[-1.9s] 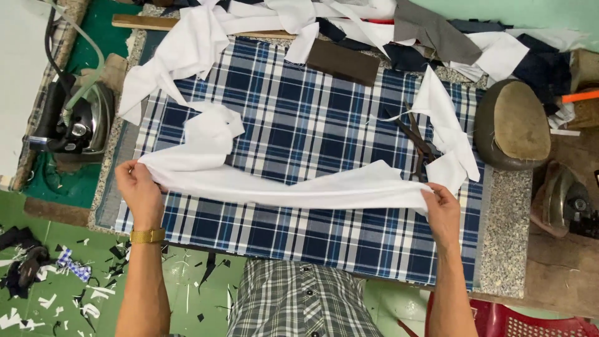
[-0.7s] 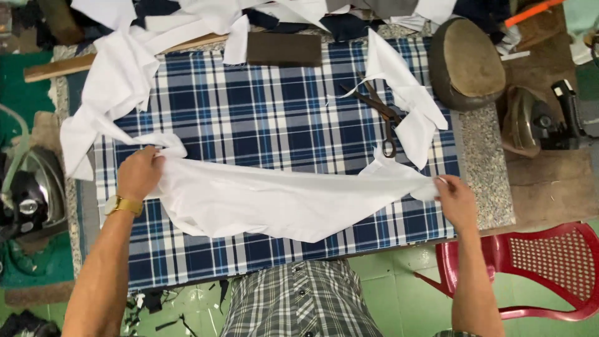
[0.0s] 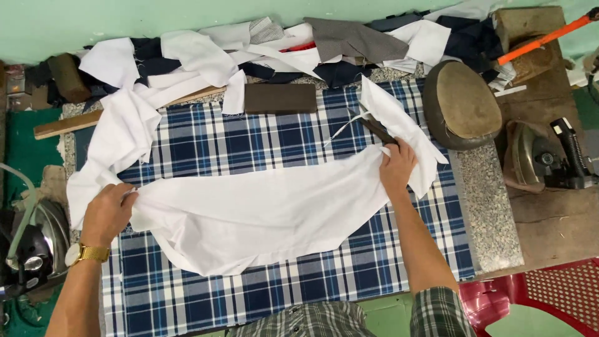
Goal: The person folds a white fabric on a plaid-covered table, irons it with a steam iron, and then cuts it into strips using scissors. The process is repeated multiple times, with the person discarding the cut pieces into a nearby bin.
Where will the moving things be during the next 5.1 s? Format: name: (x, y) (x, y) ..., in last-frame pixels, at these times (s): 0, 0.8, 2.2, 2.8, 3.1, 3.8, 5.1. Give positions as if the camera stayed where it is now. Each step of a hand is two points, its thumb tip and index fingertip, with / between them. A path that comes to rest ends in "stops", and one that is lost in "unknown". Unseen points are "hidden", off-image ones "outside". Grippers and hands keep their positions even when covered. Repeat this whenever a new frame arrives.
large white fabric piece: (253, 213) (231, 150) (246, 244) (225, 250) (215, 251) (282, 265) (282, 265)
small white fabric scrap: (404, 131) (404, 131) (404, 131) (404, 131) (404, 131) (420, 112) (404, 95)
large dark tailor's scissors: (378, 129) (378, 129) (378, 129) (378, 129) (378, 129) (378, 129) (421, 138)
right hand: (388, 152)/(386, 147) (502, 150)/(492, 139) (358, 229)/(363, 213) (353, 221)/(366, 199) (366, 214)/(376, 198) (455, 105)/(454, 101) (442, 169)/(438, 150)

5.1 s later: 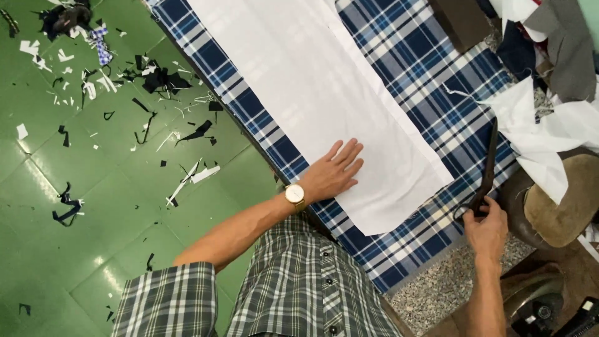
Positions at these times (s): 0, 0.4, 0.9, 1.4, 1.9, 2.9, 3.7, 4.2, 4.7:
left hand: (357, 182)/(361, 161) (357, 167)/(363, 147) (343, 148)/(351, 127) (334, 122)/(346, 108) (340, 120)/(352, 107) (280, 12)/outside (318, 78)/(327, 53) (404, 207)/(414, 185) (417, 212)/(429, 187)
right hand: (470, 210)/(487, 198) (411, 201)/(426, 191) (400, 198)/(426, 190) (383, 203)/(409, 205) (384, 219)/(405, 222) (387, 172)/(414, 172) (378, 214)/(405, 219) (441, 282)/(464, 281) (563, 315)/outside

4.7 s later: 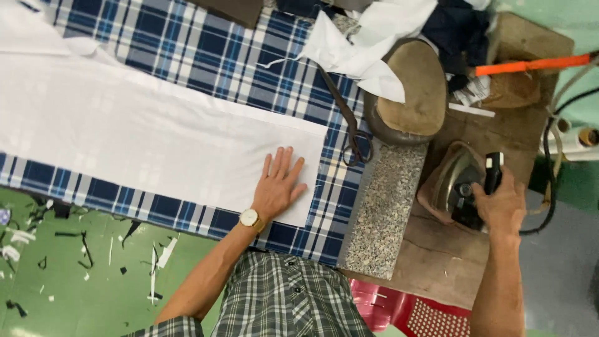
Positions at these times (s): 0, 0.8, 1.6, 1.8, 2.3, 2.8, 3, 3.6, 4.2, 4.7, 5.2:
black-handled steam iron with tan hose: (471, 190) (398, 203) (66, 128) (18, 108) (126, 157) (283, 169) (237, 169) (170, 177) (343, 224) (466, 201) (469, 194)
left hand: (307, 185)/(303, 158) (124, 163)/(94, 148) outside outside outside outside outside outside (196, 191)/(180, 180) (202, 191)/(188, 181) (238, 208)/(228, 194)
right hand: (473, 185)/(504, 167) (374, 204)/(400, 185) outside/(10, 115) outside (59, 141)/(94, 132) (268, 133)/(277, 149) (205, 138)/(226, 141) (125, 173)/(145, 164) (331, 200)/(349, 198) (476, 170)/(481, 178) (397, 166)/(398, 158)

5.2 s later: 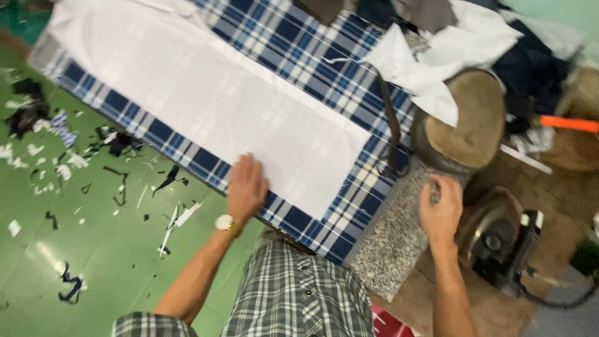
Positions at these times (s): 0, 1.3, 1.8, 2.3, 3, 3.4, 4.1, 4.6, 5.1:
large dark tailor's scissors: (392, 126) (399, 213) (386, 199) (380, 202) (376, 198) (373, 195) (339, 174) (315, 162) (300, 153)
left hand: (266, 178)/(262, 162) (313, 226)/(315, 206) (313, 226)/(314, 206) (311, 225)/(313, 206) (310, 224)/(312, 204) (308, 226)/(310, 205) (307, 226)/(308, 208) (301, 228)/(302, 211) (273, 205)/(271, 188)
right hand: (431, 183)/(435, 176) (414, 237)/(413, 225) (392, 217)/(395, 201) (390, 223)/(390, 206) (387, 218)/(387, 202) (385, 217)/(387, 202) (347, 195)/(352, 183) (317, 180)/(324, 172) (301, 172)/(312, 166)

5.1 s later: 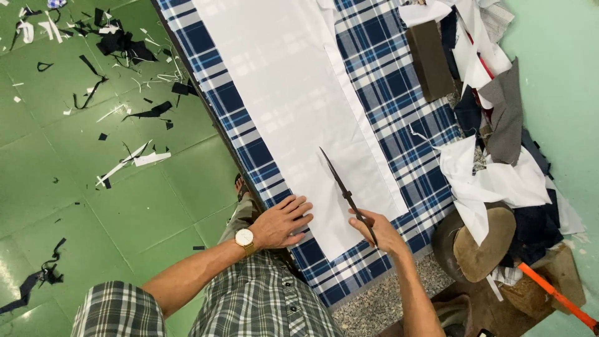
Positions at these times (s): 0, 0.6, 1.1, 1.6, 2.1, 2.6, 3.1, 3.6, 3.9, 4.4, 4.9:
large white fabric piece: (290, 98) (290, 98) (290, 98) (290, 98) (290, 98) (290, 98) (290, 98) (290, 98) (290, 98) (283, 44) outside
large dark tailor's scissors: (347, 195) (324, 154) (306, 125) (288, 91) (269, 53) (255, 30) outside outside outside outside outside
left hand: (307, 234)/(312, 217) (304, 231)/(310, 216) (290, 181)/(293, 162) (265, 143)/(267, 123) (261, 138)/(265, 120) (262, 140)/(266, 121) (257, 143)/(259, 126) (234, 56)/(234, 39) (227, 18)/(223, 6) outside outside
right hand: (349, 219)/(352, 213) (327, 180)/(331, 179) (312, 152)/(317, 156) (296, 124)/(301, 132) (279, 91)/(288, 105) (264, 66)/(273, 85) (239, 31)/(254, 56) (240, 8)/(249, 39) (237, 4)/(247, 33) outside/(244, 20) outside/(235, 6)

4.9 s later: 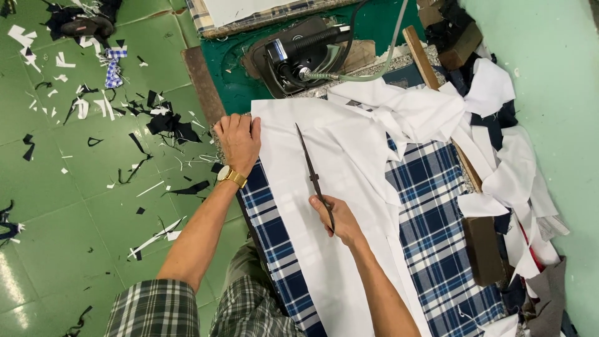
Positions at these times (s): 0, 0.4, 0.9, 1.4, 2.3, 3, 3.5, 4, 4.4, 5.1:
large white fabric piece: (346, 206) (346, 206) (346, 206) (364, 226) (379, 305) (126, 329) outside outside outside outside
large dark tailor's scissors: (314, 178) (309, 164) (305, 150) (401, 269) outside outside hidden hidden hidden hidden
left hand: (258, 118)/(250, 125) (257, 118)/(249, 125) (258, 117)/(250, 124) (347, 181)/(359, 161) (326, 239)/(319, 261) unknown
right hand: (310, 197)/(313, 204) (303, 182)/(307, 192) (297, 167)/(299, 177) (374, 287)/(380, 277) outside (328, 280)/(361, 253) (230, 194)/(232, 177) outside/(10, 87) outside outside

